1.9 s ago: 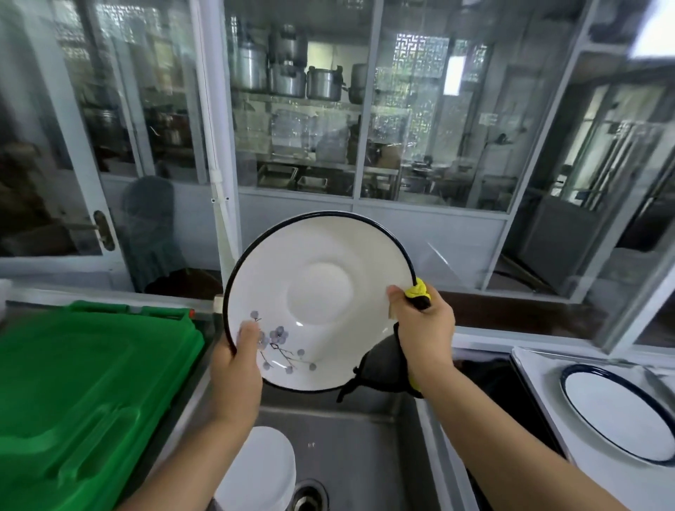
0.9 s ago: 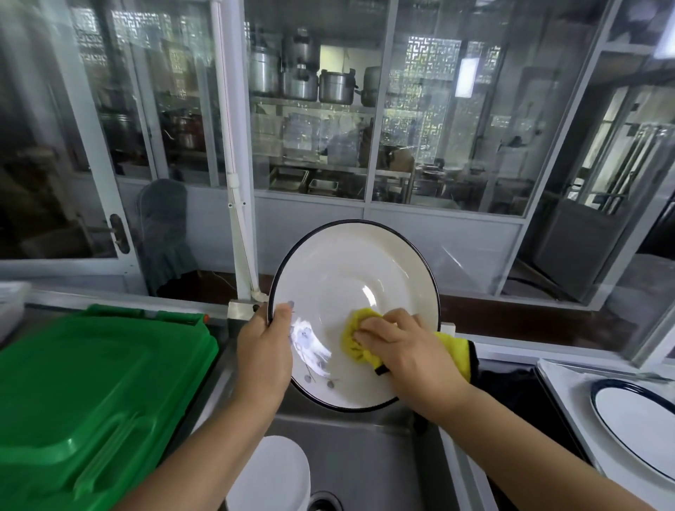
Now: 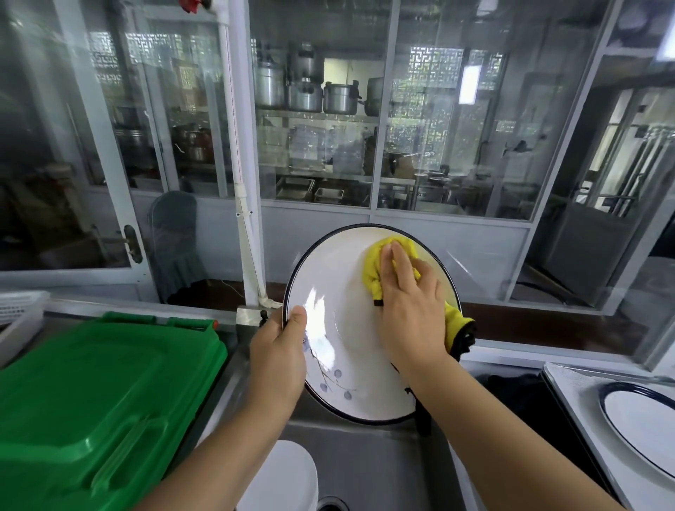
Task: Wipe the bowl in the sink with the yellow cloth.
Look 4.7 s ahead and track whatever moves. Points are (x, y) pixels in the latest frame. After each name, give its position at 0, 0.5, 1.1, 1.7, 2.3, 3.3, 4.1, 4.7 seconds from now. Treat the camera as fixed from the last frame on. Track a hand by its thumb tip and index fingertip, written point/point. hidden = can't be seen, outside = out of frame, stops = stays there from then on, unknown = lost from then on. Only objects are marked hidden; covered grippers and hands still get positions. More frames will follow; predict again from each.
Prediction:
white floral bowl with black rim: (369, 322) (359, 321) (364, 346) (341, 296) (364, 286) (372, 268) (371, 287) (378, 274)
yellow and black cloth: (411, 290) (356, 353) (416, 298) (368, 362) (403, 354) (437, 320) (434, 340) (414, 349)
left hand: (299, 306)/(313, 301) (282, 307)/(300, 306) (298, 310)/(314, 309) (270, 284)/(283, 284) (304, 254)/(312, 264) (311, 262)/(322, 255) (314, 261)/(320, 266) (325, 324)/(329, 289)
right hand: (389, 294)/(391, 250) (309, 390)/(287, 342) (393, 317)/(368, 294) (349, 374)/(343, 340) (389, 356)/(376, 346) (417, 317)/(406, 318) (416, 341)/(400, 339) (399, 348)/(382, 340)

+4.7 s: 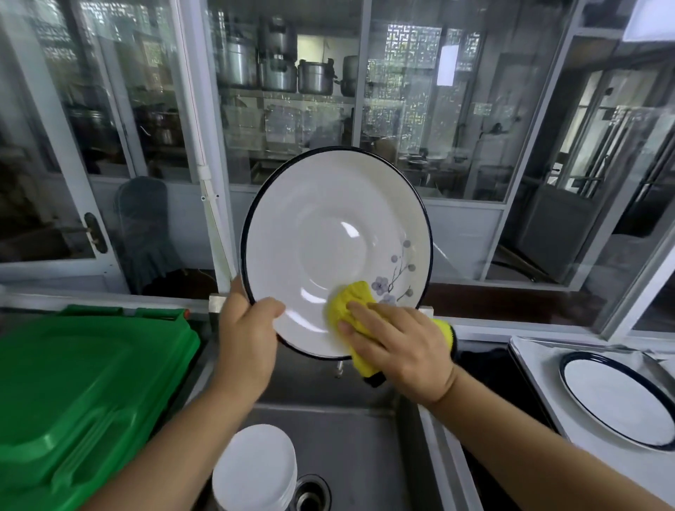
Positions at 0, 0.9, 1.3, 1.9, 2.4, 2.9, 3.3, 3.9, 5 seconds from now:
white floral bowl with black rim: (336, 253) (340, 262) (342, 263) (340, 277) (339, 304) (332, 324) (336, 342) (336, 325) (331, 314)
yellow and black cloth: (374, 327) (393, 326) (398, 319) (403, 322) (411, 338) (389, 361) (411, 317) (412, 306) (430, 317)
left hand: (281, 305)/(285, 269) (274, 296)/(285, 276) (291, 267)/(292, 252) (271, 304)/(282, 285) (287, 297)/(263, 241) (325, 402)/(306, 386) (321, 331)/(316, 315) (319, 319)/(316, 297) (284, 332)/(294, 290)
right hand: (359, 327)/(343, 320) (378, 328)/(360, 322) (385, 316)/(368, 313) (390, 322)/(375, 319) (394, 343)/(379, 341) (388, 367)/(363, 362) (389, 315)/(402, 272) (399, 282)/(418, 240) (406, 293)/(414, 261)

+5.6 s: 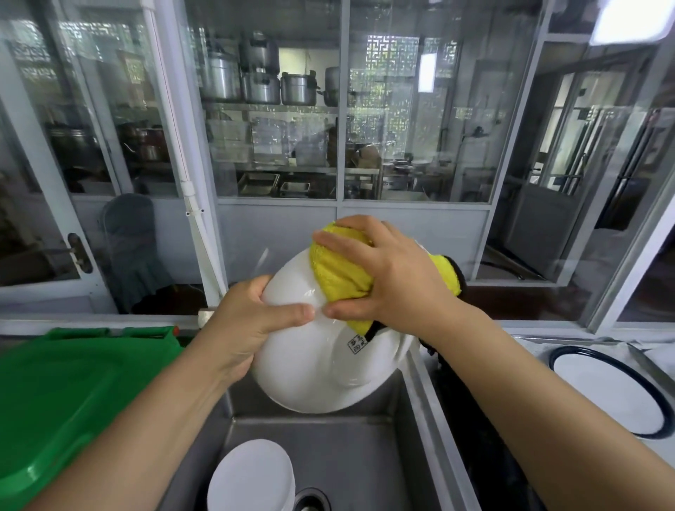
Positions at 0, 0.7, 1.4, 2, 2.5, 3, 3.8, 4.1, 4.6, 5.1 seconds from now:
white floral bowl with black rim: (329, 332) (312, 318) (320, 320) (301, 303) (299, 301) (296, 304) (304, 287) (313, 290) (311, 287) (321, 331)
yellow and black cloth: (364, 274) (410, 319) (377, 276) (373, 313) (373, 325) (354, 331) (337, 334) (342, 345) (400, 303) (365, 267)
left hand: (315, 323)/(308, 292) (272, 325)/(288, 283) (290, 334)/(295, 292) (271, 306)/(262, 274) (269, 307)/(261, 274) (266, 296)/(262, 274) (274, 276)/(281, 282) (271, 285)/(282, 285) (269, 315)/(273, 281) (307, 343)/(309, 305)
right hand: (321, 310)/(317, 232) (383, 299)/(395, 269) (348, 265)/(354, 209) (360, 303)/(374, 262) (356, 325)/(351, 297) (343, 334)/(340, 301) (292, 328)/(297, 294) (302, 353)/(307, 318) (391, 265)/(400, 233) (307, 262)/(300, 227)

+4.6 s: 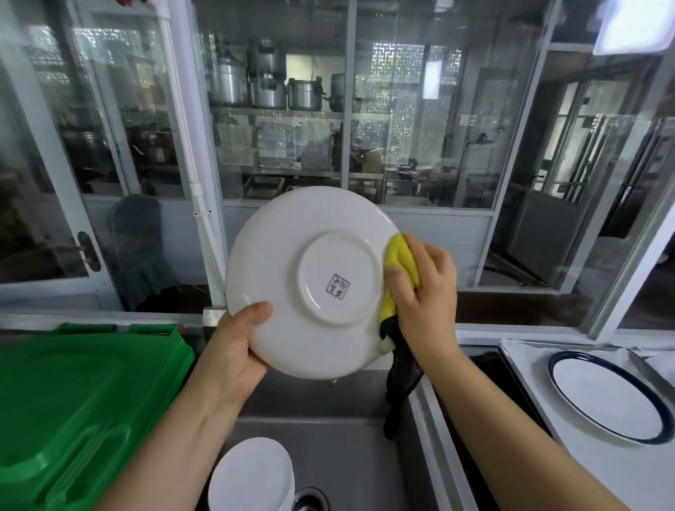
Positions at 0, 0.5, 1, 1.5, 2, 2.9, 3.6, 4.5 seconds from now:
white floral bowl with black rim: (314, 282) (324, 324) (322, 316) (299, 313) (282, 316) (260, 321) (301, 330) (528, 359)
yellow and black cloth: (399, 300) (366, 264) (399, 288) (349, 308) (340, 312) (231, 373) (285, 385) (624, 392)
left hand: (274, 308)/(278, 276) (310, 334)/(313, 299) (299, 339)/(300, 296) (266, 315)/(268, 289) (245, 322)/(248, 293) (198, 291)/(222, 302) (261, 300)/(278, 315) (561, 350)/(546, 337)
right hand: (391, 263)/(400, 233) (311, 258)/(305, 225) (383, 228)/(369, 236) (324, 292)/(332, 267) (318, 300)/(322, 284) (199, 379)/(198, 351) (255, 382)/(248, 355) (621, 349)/(615, 329)

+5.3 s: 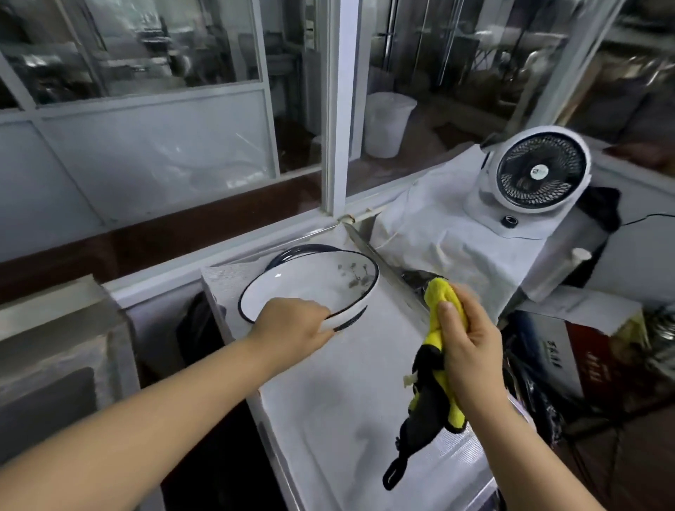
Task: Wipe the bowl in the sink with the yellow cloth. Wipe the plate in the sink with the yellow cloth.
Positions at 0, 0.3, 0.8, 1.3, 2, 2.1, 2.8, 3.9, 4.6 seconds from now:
white floral bowl with black rim: (309, 288) (310, 283) (310, 285) (314, 282) (309, 274) stops
yellow and black cloth: (437, 363) (412, 351) (401, 360) (398, 365) (316, 341) (317, 346) (340, 335) outside outside
left hand: (337, 321)/(315, 323) (318, 339)/(313, 326) (294, 342)/(304, 333) (335, 323)/(312, 323) (273, 330)/(272, 316) (272, 330)/(271, 317) (236, 345)/(248, 328) outside outside
right hand: (442, 303)/(437, 284) (415, 300)/(412, 283) (402, 314)/(399, 300) (401, 321)/(397, 306) (293, 303)/(302, 298) (282, 321)/(297, 311) (334, 321)/(324, 308) outside outside

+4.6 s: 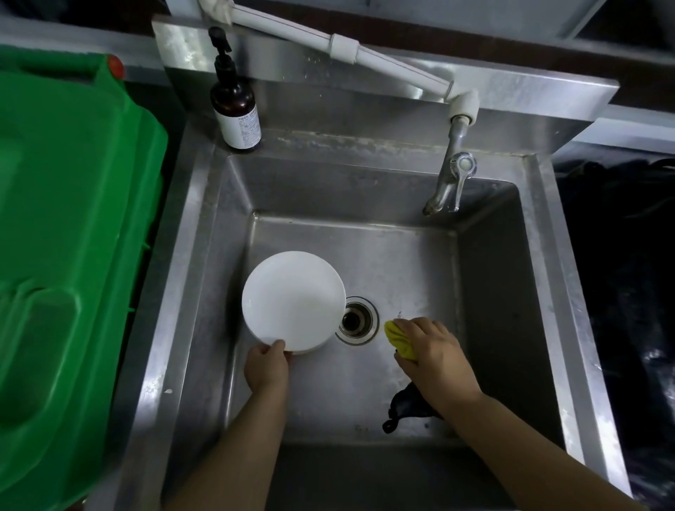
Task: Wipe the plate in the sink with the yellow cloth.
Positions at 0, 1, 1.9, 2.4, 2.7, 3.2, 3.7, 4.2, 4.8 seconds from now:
yellow and black cloth: (405, 363) (538, 374) hidden hidden hidden hidden hidden hidden hidden
plain white plate: (294, 301) (422, 327) hidden hidden hidden hidden hidden hidden hidden
left hand: (280, 346)/(283, 350) (339, 300)/(348, 316) unknown
right hand: (396, 351)/(393, 321) (526, 357)/(521, 316) unknown

